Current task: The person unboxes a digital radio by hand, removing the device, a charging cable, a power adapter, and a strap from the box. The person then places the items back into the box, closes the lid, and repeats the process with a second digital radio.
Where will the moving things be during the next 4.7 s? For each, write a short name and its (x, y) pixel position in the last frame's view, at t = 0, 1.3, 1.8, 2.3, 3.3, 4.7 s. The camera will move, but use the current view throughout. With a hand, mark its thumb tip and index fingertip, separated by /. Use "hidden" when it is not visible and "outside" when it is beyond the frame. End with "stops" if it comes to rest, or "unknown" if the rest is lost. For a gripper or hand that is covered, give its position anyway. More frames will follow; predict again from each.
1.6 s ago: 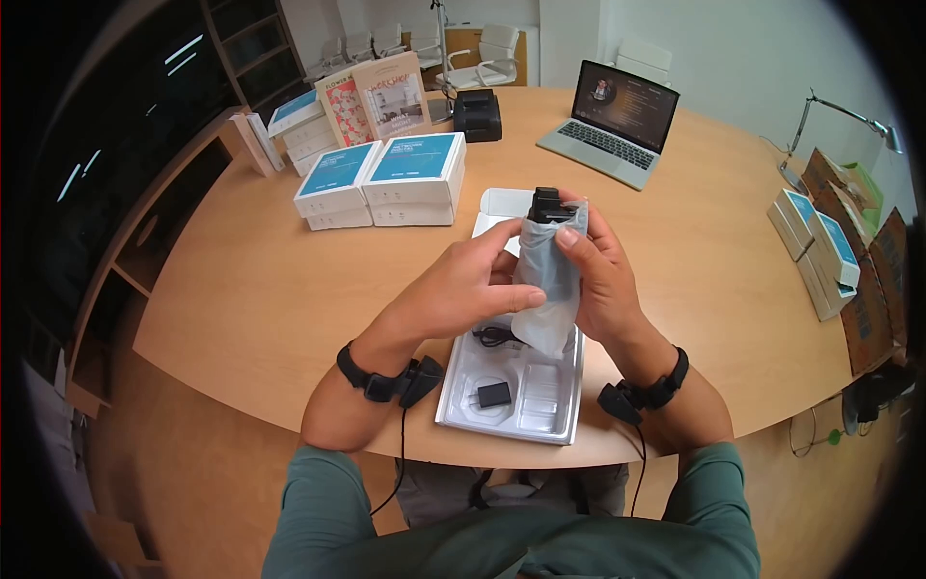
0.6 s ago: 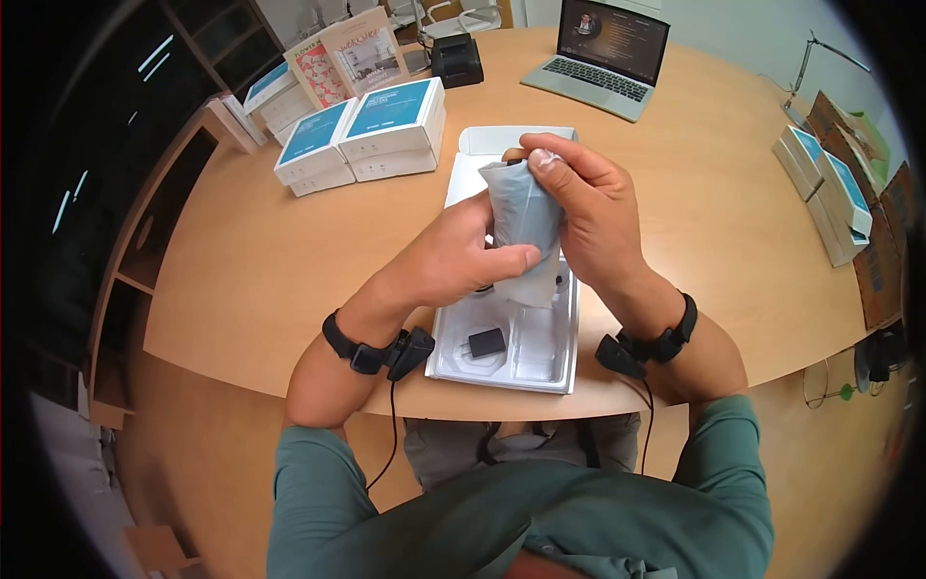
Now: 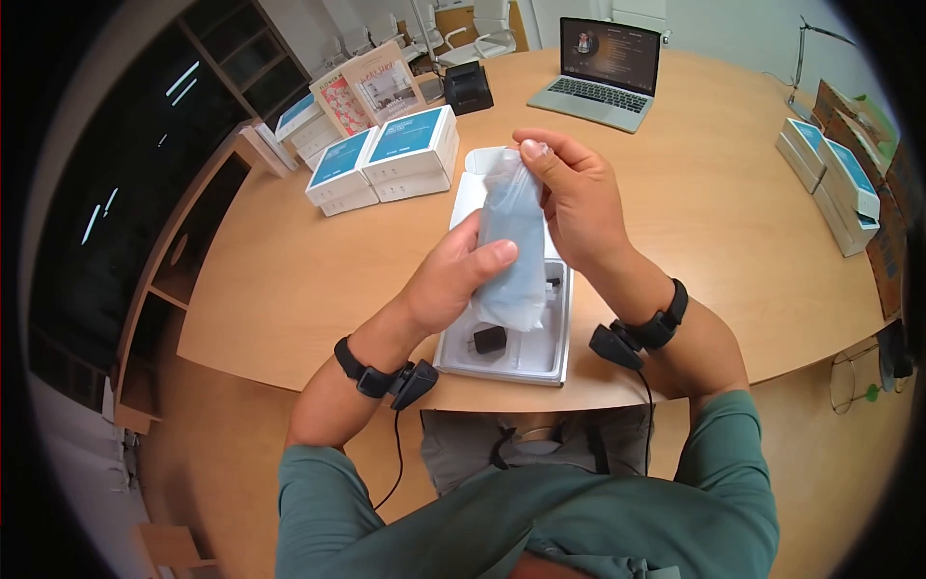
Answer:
black radio in translucent plastic sleeve: (512, 246) (526, 295) (547, 315) (536, 342) (541, 344) hidden
white and blue radio box: (503, 321) (503, 321) (503, 321) (503, 321) (503, 307) (521, 364)
left hand: (510, 240)/(520, 215) (556, 306)/(530, 258) (562, 319)/(528, 292) (548, 317)/(519, 314) (434, 250)/(437, 237) (463, 421)/(459, 374)
right hand: (530, 145)/(512, 134) (529, 205)/(522, 169) (563, 228)/(545, 214) (565, 223)/(542, 214) (544, 220)/(542, 205) (586, 424)/(570, 353)

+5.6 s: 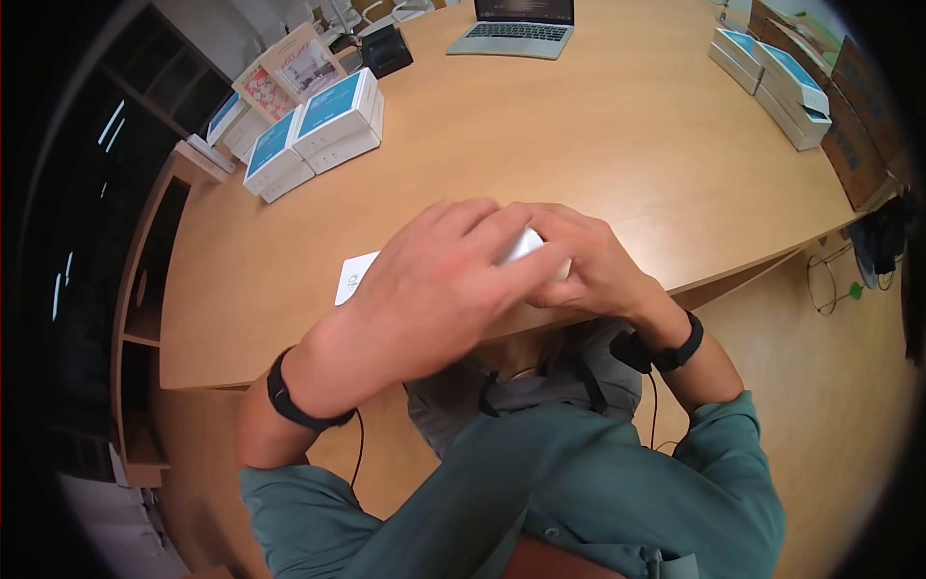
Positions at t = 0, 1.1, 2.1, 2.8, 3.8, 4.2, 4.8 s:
white and blue radio box: (441, 268) (455, 247) (423, 230) (423, 222) (464, 290) stops
left hand: (502, 288)/(546, 246) (498, 251)/(536, 224) (328, 222)/(331, 217) (327, 218)/(341, 212) (433, 365)/(425, 356) (447, 371)/(416, 352) (443, 361)/(408, 341)
right hand: (515, 295)/(511, 217) (511, 283)/(507, 204) (500, 254)/(486, 167) (499, 245)/(484, 147) (534, 339)/(518, 305) stops

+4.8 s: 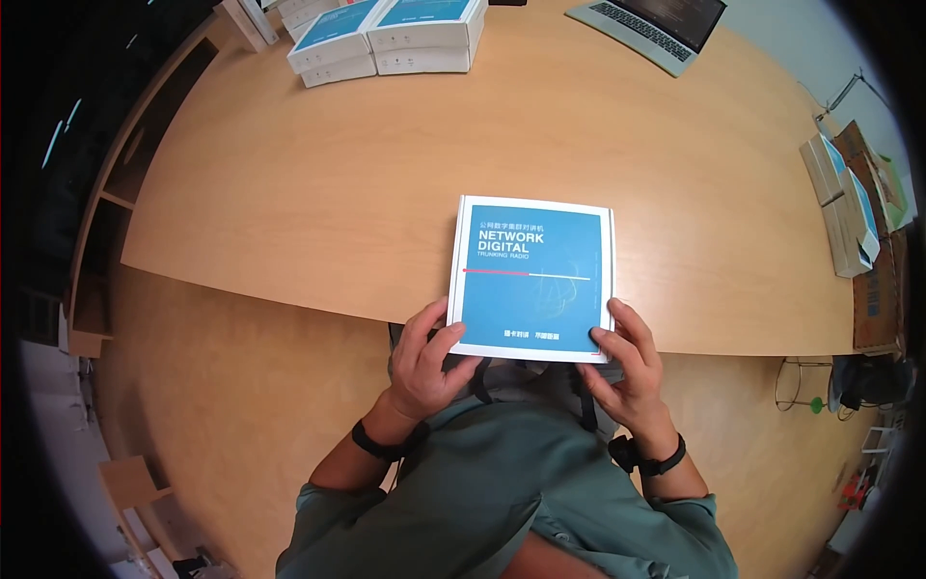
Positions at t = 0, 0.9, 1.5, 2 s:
white and blue radio box: (531, 278) (534, 276) (536, 297) (602, 170)
left hand: (478, 348)/(459, 321) (478, 349)/(459, 320) (470, 349)/(473, 325) (494, 283)/(505, 188)
right hand: (582, 359)/(593, 329) (585, 359)/(596, 328) (623, 361)/(633, 306) (671, 250)/(679, 190)

